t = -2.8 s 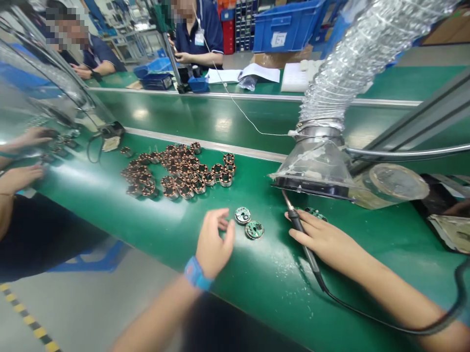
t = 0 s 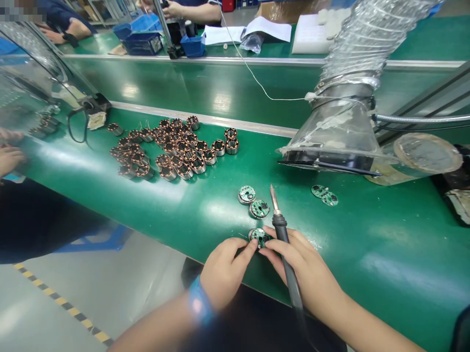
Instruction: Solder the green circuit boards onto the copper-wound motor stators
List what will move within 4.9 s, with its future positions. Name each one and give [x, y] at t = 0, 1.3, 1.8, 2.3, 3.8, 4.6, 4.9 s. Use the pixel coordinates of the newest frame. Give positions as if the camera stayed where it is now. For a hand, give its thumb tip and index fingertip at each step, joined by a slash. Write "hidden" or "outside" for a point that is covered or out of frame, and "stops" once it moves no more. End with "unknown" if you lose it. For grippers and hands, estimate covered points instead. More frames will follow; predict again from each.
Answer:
soldering iron: [283, 240] [296, 280] [294, 278] [302, 280] [303, 267] [295, 257] [298, 257]
left hand: [247, 251]/[256, 242] [251, 243]/[249, 248] [250, 243]/[250, 249] [250, 243]/[250, 248] [253, 234]/[253, 237] [248, 240]/[251, 244] [249, 239]/[252, 244]
right hand: [269, 251]/[264, 247] [308, 290]/[295, 282] [308, 288]/[295, 282] [319, 294]/[307, 288] [304, 281]/[302, 265] [286, 268]/[294, 260] [290, 267]/[300, 260]

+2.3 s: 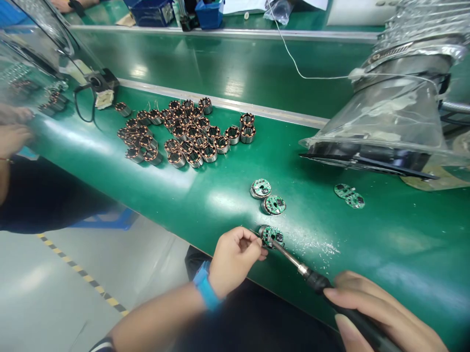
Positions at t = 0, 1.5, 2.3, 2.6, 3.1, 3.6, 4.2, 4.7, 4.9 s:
soldering iron: [323, 288] [323, 273] [315, 262] [319, 263] [316, 262] [324, 271] [316, 285] [321, 270] [323, 264]
left hand: [261, 240]/[261, 246] [266, 231]/[266, 235] [260, 236]/[262, 241] stops
right hand: [343, 307]/[330, 299] [321, 287]/[323, 271] [302, 272]/[316, 266] [308, 272]/[323, 267] [304, 269]/[318, 264] [317, 282]/[331, 276] [314, 296]/[322, 287] unknown

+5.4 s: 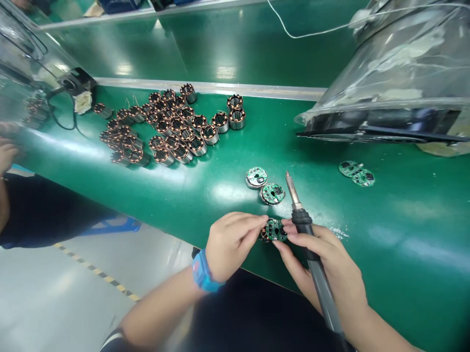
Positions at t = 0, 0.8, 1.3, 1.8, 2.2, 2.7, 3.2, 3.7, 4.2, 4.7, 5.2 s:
soldering iron: [308, 240] [330, 284] [320, 282] [308, 257] [300, 241] [318, 242] [295, 240] outside [370, 221] [382, 230] [380, 255]
round green circuit board: [275, 230] [275, 230] [275, 230] [275, 230] [276, 232] [282, 235] [270, 229] [246, 188] stops
copper-wound motor stator: [269, 232] [268, 231] [268, 231] [269, 232] [267, 231] [269, 226] [268, 231] [246, 193] stops
round green circuit board: [363, 177] [363, 177] [363, 177] [363, 177] [363, 177] [363, 177] [363, 177] [363, 177] [336, 201] [341, 215] [312, 242]
copper-wound motor stator: hidden hidden hidden hidden hidden hidden hidden hidden [197, 136] [214, 158] [280, 246]
left hand: [262, 226]/[273, 222] [262, 229]/[263, 228] [262, 231]/[262, 229] [263, 231]/[262, 229] [264, 242]/[263, 227] [270, 235]/[281, 233] [263, 246]/[244, 203] [232, 197]/[223, 170] [212, 151]/[210, 139] [217, 170]/[218, 168] [261, 250]/[276, 248]
right hand: [282, 245]/[286, 233] [338, 300]/[336, 293] [329, 297]/[324, 288] unknown

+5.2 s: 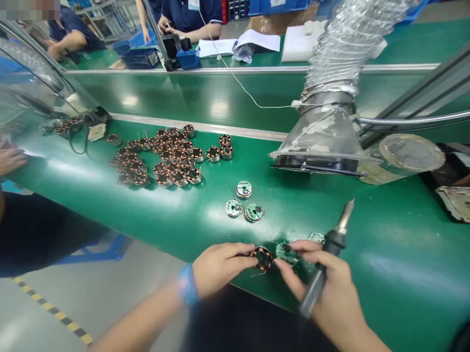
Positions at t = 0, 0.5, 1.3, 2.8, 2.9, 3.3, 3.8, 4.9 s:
soldering iron: [328, 257] [307, 254] [288, 251] hidden [297, 289] [291, 292] [303, 294] [279, 253]
round green circuit board: [286, 253] [262, 257] [257, 252] stops
copper-wound motor stator: [261, 258] [258, 258] [252, 252] stops
left hand: [246, 262]/[259, 260] [247, 263]/[247, 261] [237, 245]/[245, 236] [243, 243]/[247, 249] [243, 244]/[247, 249] [243, 243]/[248, 248] [243, 244]/[248, 249] [240, 258]/[252, 244]
right hand: [283, 258]/[304, 253] [271, 270]/[284, 261] [266, 264]/[269, 258] unknown

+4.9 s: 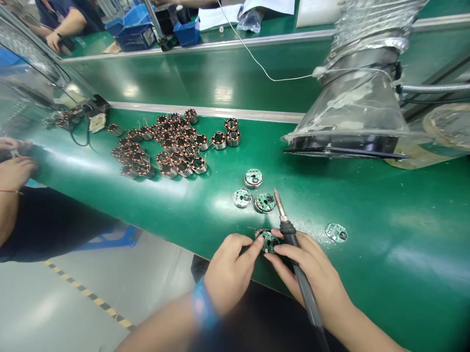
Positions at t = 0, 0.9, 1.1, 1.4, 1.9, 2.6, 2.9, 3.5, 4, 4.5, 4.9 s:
soldering iron: [293, 246] [306, 288] [303, 272] [301, 253] [299, 247] [302, 246] [332, 263] [320, 292] [314, 256] [319, 250] [297, 251]
round green circuit board: [269, 242] [269, 241] [269, 241] [270, 242] [271, 240] [274, 238] [275, 240] [275, 239] [276, 239] [287, 242] [273, 240]
copper-wound motor stator: [264, 242] [263, 241] [262, 241] [263, 241] [265, 243] [273, 245] [275, 247] [275, 245] [275, 245] [274, 239] [271, 242]
left hand: [250, 250]/[262, 236] [256, 245]/[257, 251] [256, 245]/[256, 251] [258, 247]/[259, 253] [259, 226]/[262, 227] [260, 247]/[273, 244] [266, 245]/[269, 243] [264, 242]/[269, 242] [264, 243]/[268, 242] [270, 248]/[279, 238] [265, 252]/[266, 226]
right hand: [274, 256]/[272, 248] [319, 299]/[309, 293] unknown

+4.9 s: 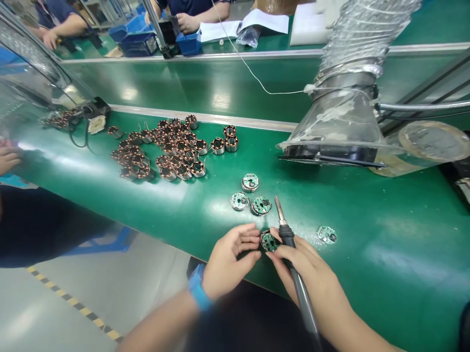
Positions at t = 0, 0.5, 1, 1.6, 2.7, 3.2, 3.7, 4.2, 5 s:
soldering iron: [291, 250] [356, 247] [384, 264] [279, 259] hidden hidden [291, 273] [272, 252] [289, 280]
round green circuit board: [269, 241] [260, 224] stops
copper-wound motor stator: [267, 242] [259, 227] stops
round green circuit board: [327, 235] [326, 234] [332, 242] [250, 250] stops
copper-wound motor stator: [198, 169] [198, 169] [222, 228] [245, 251] stops
left hand: [261, 253]/[262, 227] [214, 197]/[211, 184] [231, 228]/[225, 230] [238, 249]/[241, 249] [233, 249]/[239, 251] [233, 249]/[239, 250] [232, 250]/[240, 249] [240, 244]/[241, 242] [238, 246]/[241, 247]
right hand: [273, 256]/[272, 255] [337, 253]/[326, 247] [339, 258]/[350, 261] [264, 268]/[254, 263] unknown

